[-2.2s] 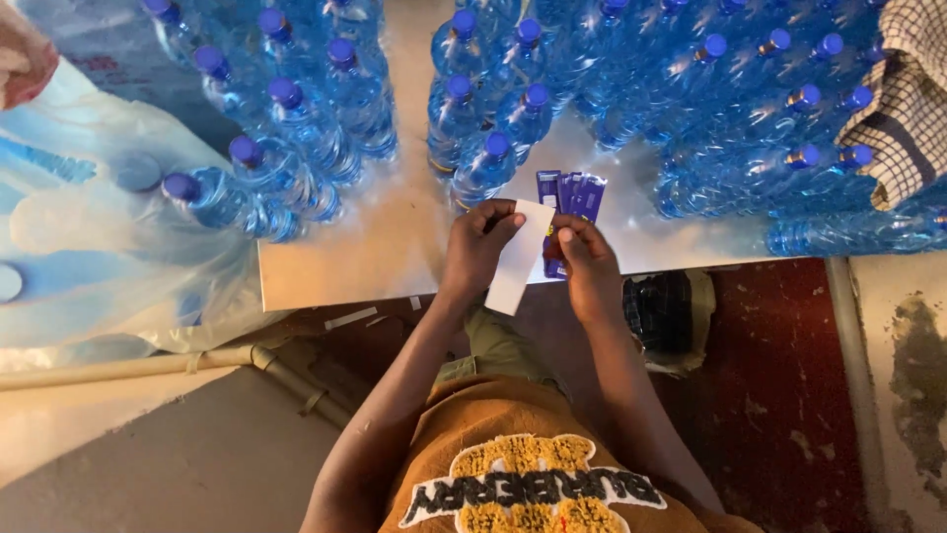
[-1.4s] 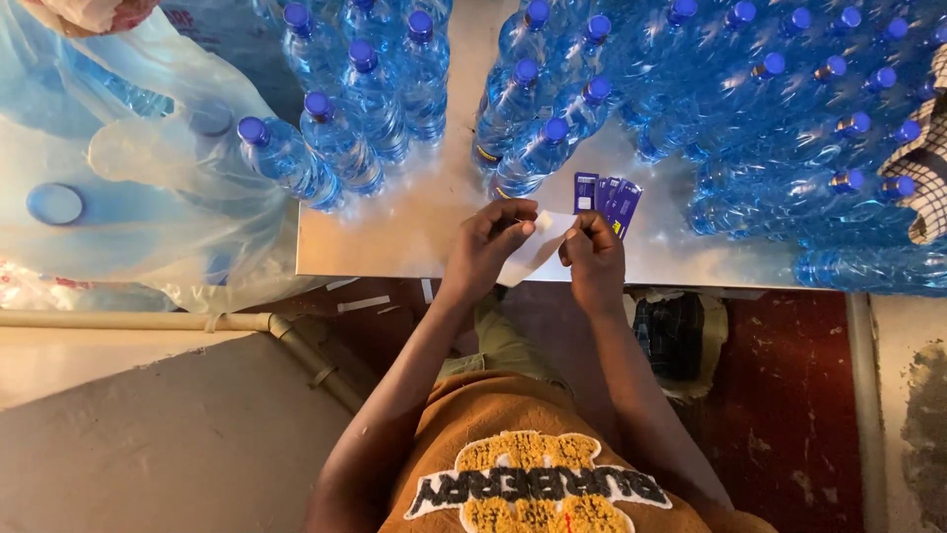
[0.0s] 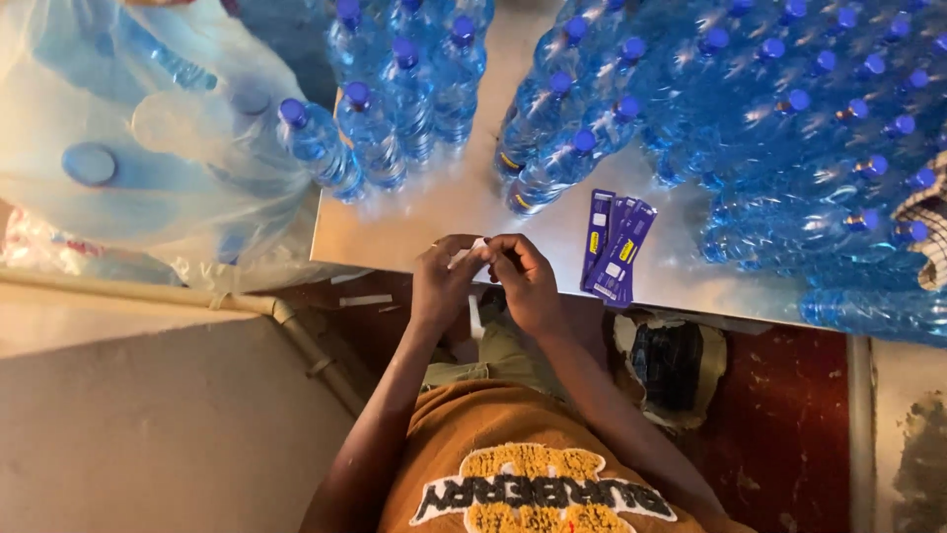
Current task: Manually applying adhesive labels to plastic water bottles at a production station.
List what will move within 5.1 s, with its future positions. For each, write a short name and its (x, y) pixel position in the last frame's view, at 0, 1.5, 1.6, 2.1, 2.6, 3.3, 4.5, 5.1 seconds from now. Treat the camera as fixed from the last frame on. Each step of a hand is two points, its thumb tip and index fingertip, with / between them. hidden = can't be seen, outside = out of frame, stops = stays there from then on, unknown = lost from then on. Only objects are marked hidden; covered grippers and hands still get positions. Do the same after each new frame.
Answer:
clear water bottle with blue cap: (326, 152) (468, 206) (464, 209) (476, 211) (476, 211) (447, 229) (504, 243) (613, 204)
purple adhesive label: (481, 255) (473, 280) (466, 259) (466, 272) (468, 264) (439, 272) (486, 298) (533, 247)
left hand: (491, 251)/(486, 242) (487, 223)/(450, 220) (481, 230)/(445, 214) (458, 247)/(454, 252) (458, 237)/(456, 249) (422, 262)/(433, 271) (524, 313)/(489, 265) (577, 249)/(570, 208)
right hand: (491, 254)/(486, 248) (519, 260)/(528, 242) (511, 254)/(520, 237) (500, 264)/(509, 252) (505, 255)/(514, 249) (463, 266)/(466, 241) (510, 241)/(483, 221) (575, 219)/(632, 200)

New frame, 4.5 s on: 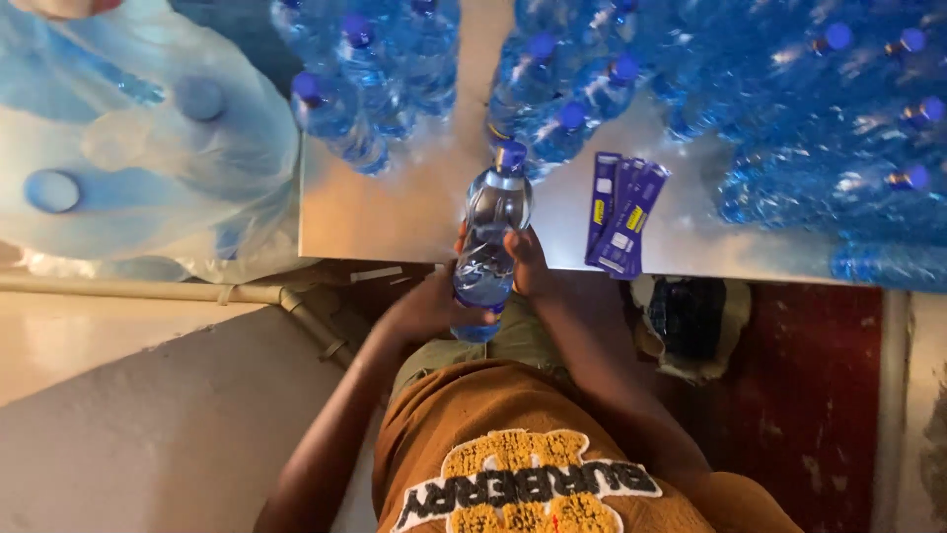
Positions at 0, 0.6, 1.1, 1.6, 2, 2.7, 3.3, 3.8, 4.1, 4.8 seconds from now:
clear water bottle with blue cap: (491, 241) (615, 181) (605, 162) stops
purple adhesive label: (479, 296) (529, 233) (564, 188) stops
purple adhesive label: (632, 218) (632, 218) (632, 218) (653, 220) (570, 290) (511, 255) (378, 213) (461, 282) (502, 268) (724, 185)
left hand: (517, 317)/(481, 259) (577, 231)/(568, 186) (528, 249)/(511, 229) (542, 247)/(532, 232) (575, 235)/(583, 220) (511, 239)/(513, 231) (362, 201)/(352, 190) (460, 249)/(456, 243) (476, 266)/(467, 248) (427, 293)/(420, 305)
right hand: (499, 238)/(471, 213) (574, 199)/(637, 172) (620, 216)/(649, 210) (661, 211)/(662, 205) (568, 279)/(555, 260) (511, 260)/(533, 238) (489, 309)/(489, 294) (481, 259)/(477, 258) (524, 256)/(523, 252) (791, 210)/(778, 205)

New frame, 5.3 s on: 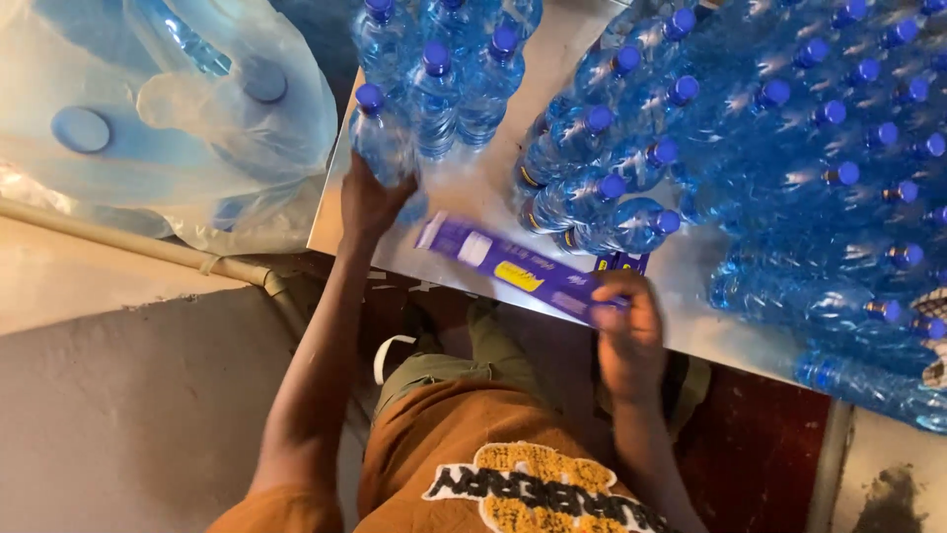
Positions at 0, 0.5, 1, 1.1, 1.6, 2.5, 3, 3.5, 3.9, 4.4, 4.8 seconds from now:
clear water bottle with blue cap: (386, 148) (436, 223) (443, 222) (443, 222) (443, 222) (443, 222) (443, 222) (409, 235) (411, 258) (453, 261) (504, 281)
purple adhesive label: (516, 271) (421, 266) (437, 281) (435, 281) (450, 284) (434, 277) (432, 269) (405, 284) (397, 300) (444, 328) (481, 318)
left hand: (419, 177)/(360, 152) (444, 287)/(425, 257) (429, 267)/(426, 269) (435, 275)/(435, 270) (450, 298)/(448, 287) (422, 268)/(419, 288) (422, 263)/(420, 271) (388, 283)/(401, 280) (386, 292)/(372, 298) (412, 299)/(415, 302) (502, 338)/(477, 280)
right hand: (598, 322)/(589, 295) (470, 257)/(470, 254) (473, 287)/(482, 270) (476, 287)/(490, 254) (470, 260)/(477, 253) (476, 270)/(478, 286) (464, 262)/(465, 276) (428, 264)/(424, 266) (415, 239)/(401, 248) (496, 235)/(420, 233) (488, 296)/(515, 251)

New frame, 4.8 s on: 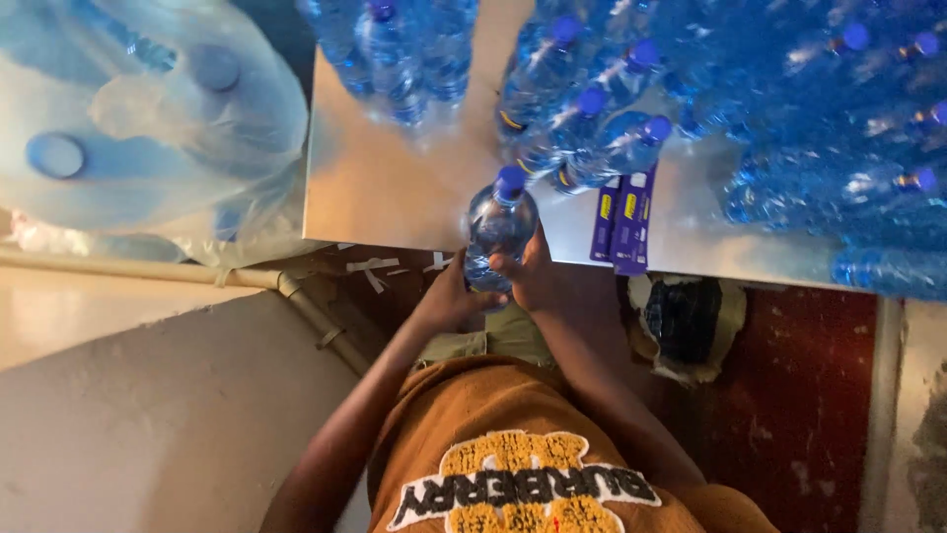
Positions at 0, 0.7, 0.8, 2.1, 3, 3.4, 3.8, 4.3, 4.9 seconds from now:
clear water bottle with blue cap: (500, 234) (570, 195) stops
purple adhesive label: (632, 216) (632, 216) (630, 209) (700, 324) (821, 376) (800, 310) (771, 319) (802, 298) (866, 338)
left hand: (510, 292)/(477, 240) (545, 228)/(532, 178) (532, 237)/(516, 194) (661, 303)/(648, 280) (747, 349)/(744, 345) (732, 273)/(745, 270) (708, 281)/(715, 284) (759, 265)/(769, 254) (842, 333)/(840, 316)
right hand: (486, 252)/(508, 202) (615, 225)/(637, 217) (611, 230)/(636, 231) (703, 310)/(692, 296) (758, 354)/(762, 329) (750, 338)/(743, 324) (723, 329)/(736, 313) (725, 328)/(706, 316) (841, 324)/(822, 323)

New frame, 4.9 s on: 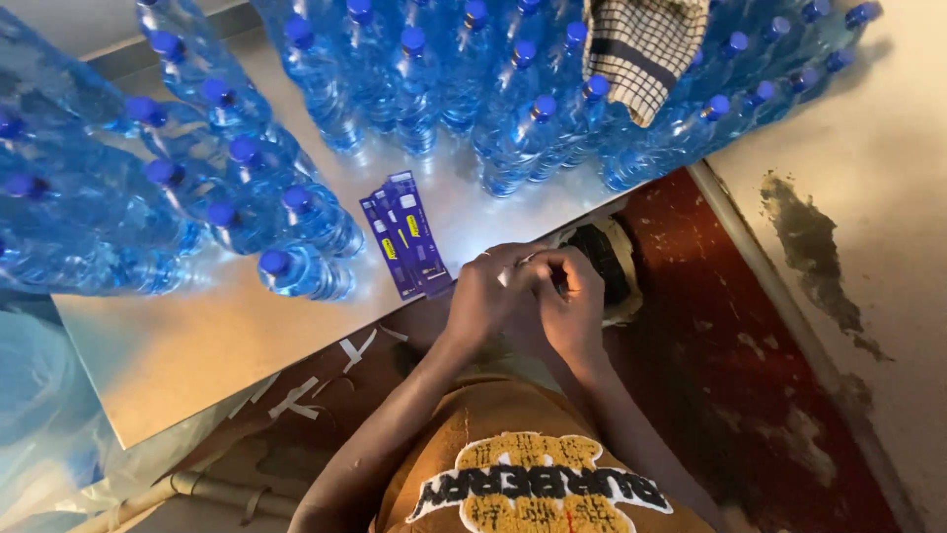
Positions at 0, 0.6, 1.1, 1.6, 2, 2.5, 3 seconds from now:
clear water bottle with blue cap: (518, 151) (518, 151) (516, 151) (461, 218) (477, 202) (477, 202) (457, 214)
purple adhesive label: (516, 272) (711, 199) (575, 244) (491, 252) (479, 260) (484, 253) (463, 262)
left hand: (544, 263)/(543, 248) (480, 316)/(487, 306) (536, 175)/(490, 137) (480, 244)/(451, 251) (470, 255)/(460, 262) (468, 238)/(462, 240) (443, 251)/(449, 251)
right hand: (537, 257)/(533, 262) (766, 274)/(757, 264) (638, 284)/(635, 270) (528, 240)/(535, 228) (511, 247)/(516, 234) (512, 248)/(517, 238) (489, 234)/(478, 235)

